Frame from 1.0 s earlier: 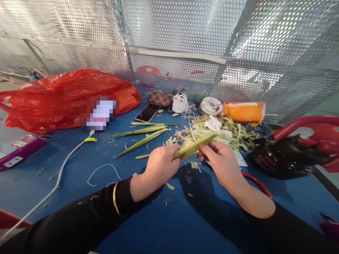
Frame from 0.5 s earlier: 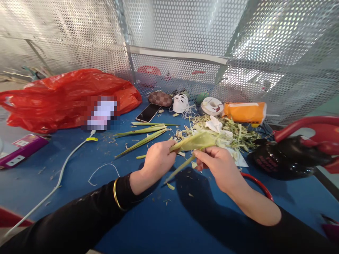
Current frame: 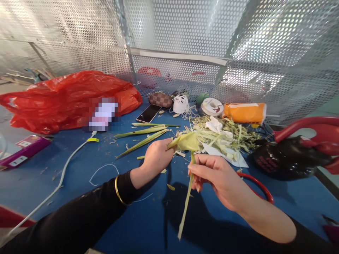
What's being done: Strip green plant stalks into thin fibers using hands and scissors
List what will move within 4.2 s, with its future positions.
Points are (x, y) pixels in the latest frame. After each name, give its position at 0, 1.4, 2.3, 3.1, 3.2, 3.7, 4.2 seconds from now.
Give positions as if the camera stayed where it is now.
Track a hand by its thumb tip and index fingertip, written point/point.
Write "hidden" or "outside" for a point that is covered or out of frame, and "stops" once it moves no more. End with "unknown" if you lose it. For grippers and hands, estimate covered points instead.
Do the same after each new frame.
wide pale green leaf husk: (185, 142) (177, 146) (175, 145) (182, 161) (187, 157) (184, 155) (187, 155)
thin green leaf strip: (188, 195) (232, 168) (218, 209) hidden hidden hidden hidden
left hand: (173, 148)/(170, 154) (180, 153)/(186, 152) (183, 155)/(183, 151) (194, 170)/(191, 169) (195, 177)/(194, 174) (188, 179)/(191, 176) (191, 181)/(193, 180)
right hand: (188, 167)/(195, 179) (225, 146)/(235, 154) (198, 172)/(202, 173) (192, 174)/(192, 183) (193, 172)/(194, 182) (194, 177)/(194, 180) (192, 176)/(195, 183)

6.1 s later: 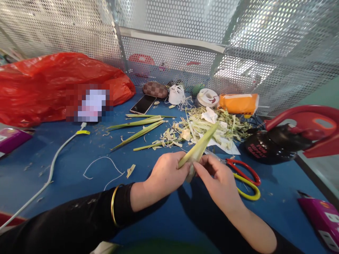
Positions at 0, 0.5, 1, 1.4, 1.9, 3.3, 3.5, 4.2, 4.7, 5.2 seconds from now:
wide pale green leaf husk: (198, 150) (204, 152) (204, 152) (203, 152) (203, 156) (206, 156) (202, 156) (204, 153) (203, 155) (205, 152)
thin green leaf strip: (191, 174) (190, 174) hidden hidden hidden hidden hidden (187, 186) (188, 179) (189, 173)
left hand: (186, 164)/(186, 171) (184, 165)/(185, 171) (182, 166)/(184, 170) (190, 165)/(184, 171) (185, 165)/(183, 171) (185, 160)/(185, 169) (185, 163)/(185, 171) (180, 161)/(184, 167) (183, 163)/(187, 167) (183, 157)/(182, 165)
right hand: (194, 164)/(198, 171) (198, 162)/(201, 174) (200, 161)/(202, 169) (201, 160)/(201, 169) (203, 160)/(202, 167) (200, 164)/(202, 175) (199, 164)/(200, 173) (196, 169)/(195, 175) (202, 158)/(204, 164) (204, 161)/(206, 172)

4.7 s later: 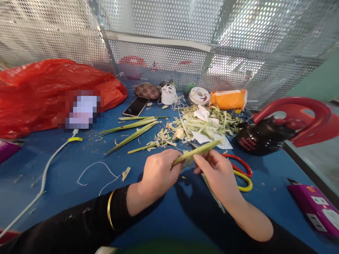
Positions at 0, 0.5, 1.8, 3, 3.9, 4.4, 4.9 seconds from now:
wide pale green leaf husk: (195, 152) (197, 149) (191, 143) (178, 142) (182, 147) (179, 146) (182, 146)
thin green leaf strip: (182, 177) (182, 171) (186, 188) (216, 184) hidden hidden hidden
left hand: (176, 162)/(181, 166) (176, 156)/(176, 164) (173, 149)/(167, 159) (185, 152)/(185, 153) (190, 165)/(189, 162) (188, 168)/(189, 167) (189, 172)/(191, 169)
right hand: (194, 155)/(196, 161) (195, 158)/(198, 169) (200, 160)/(201, 171) (196, 158)/(200, 162) (188, 163)/(190, 169) (190, 163)/(191, 171) (189, 165)/(191, 174)

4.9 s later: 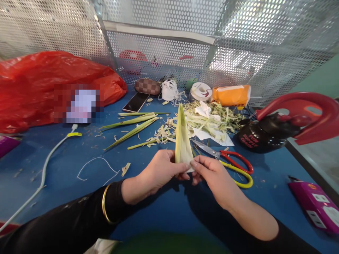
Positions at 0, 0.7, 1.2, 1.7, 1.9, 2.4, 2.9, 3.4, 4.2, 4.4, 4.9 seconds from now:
wide pale green leaf husk: (183, 142) (182, 143) (180, 139) (184, 141) (184, 141) (181, 140) (187, 143) (191, 143) (190, 151) (191, 151) (195, 152)
left hand: (189, 168)/(191, 165) (190, 165)/(190, 163) (186, 167)/(186, 161) (182, 170)/(186, 165) (182, 171)/(186, 167) (188, 166)/(187, 160) (189, 164)/(189, 165) (194, 166)/(190, 173) (192, 158)/(190, 166) (194, 158)/(189, 167) (194, 161)/(193, 173)
right hand: (189, 161)/(191, 170) (189, 160)/(191, 168) (191, 166)/(189, 169) (191, 170)/(193, 175) (193, 171)/(193, 177) (194, 165)/(193, 170) (192, 162)/(195, 170) (190, 162)/(190, 169) (189, 164)/(192, 174) (189, 164)/(187, 173) (193, 159)/(196, 171)

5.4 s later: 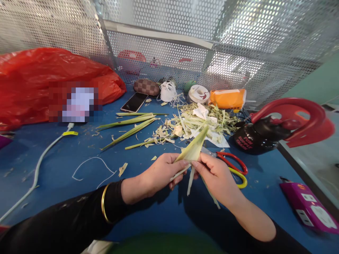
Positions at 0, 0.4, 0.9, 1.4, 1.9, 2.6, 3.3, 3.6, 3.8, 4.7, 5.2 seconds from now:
wide pale green leaf husk: (192, 152) (191, 152) (189, 157) (183, 163) (183, 169) (182, 172) (170, 190) (175, 185) (173, 184) (165, 186) (167, 174)
long pale leaf strip: (191, 181) (195, 179) (186, 180) (190, 197) (205, 207) (185, 194) (184, 201) (184, 196) (205, 211) (210, 205) (227, 202)
left hand: (194, 161)/(187, 171) (192, 160)/(185, 170) (192, 163)/(188, 170) (191, 161)/(187, 170) (194, 164)/(193, 173) (193, 165)/(195, 175) (193, 159)/(192, 169) (198, 168)/(195, 175) (199, 170)/(197, 175) (188, 164)/(183, 166) (184, 154)/(178, 159)
right hand: (192, 161)/(193, 170) (194, 161)/(197, 172) (192, 161)/(196, 173) (187, 166)/(190, 177) (190, 164)/(191, 173) (195, 158)/(200, 170) (189, 165)/(192, 174) (189, 164)/(194, 174) (191, 166)/(193, 173) (199, 164)/(207, 177) (212, 157)/(218, 171)

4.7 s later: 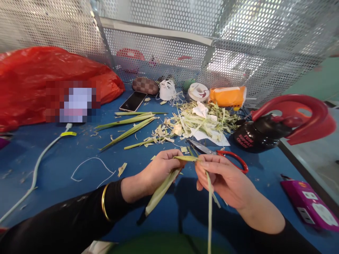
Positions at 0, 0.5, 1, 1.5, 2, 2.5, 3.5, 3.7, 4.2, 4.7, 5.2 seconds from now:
wide pale green leaf husk: (165, 186) (166, 174) (171, 174) (180, 179) (180, 182) (178, 181) (176, 182) (176, 182) (173, 176) (179, 177) (175, 173)
long pale leaf strip: (210, 205) (228, 201) hidden hidden hidden hidden hidden hidden hidden hidden hidden
short thin leaf sliver: hidden hidden hidden hidden hidden hidden hidden hidden (188, 150) (193, 151) (201, 155)
left hand: (188, 163)/(183, 166) (184, 153)/(178, 158) (189, 156)/(180, 158) (189, 157)/(187, 162) (192, 161)/(189, 162) (190, 164)/(189, 165) (189, 161)/(186, 169) (188, 160)/(183, 168) (184, 153)/(181, 161) (188, 159)/(182, 165) (180, 152)/(175, 159)
right hand: (199, 163)/(207, 176) (212, 156)/(219, 170) (187, 166)/(192, 165) (186, 163)/(190, 170) (189, 162)/(192, 169) (190, 161)/(193, 169) (193, 157)/(196, 168) (194, 157)/(198, 168) (188, 161)/(189, 163) (186, 162)/(190, 170) (194, 163)/(196, 171)

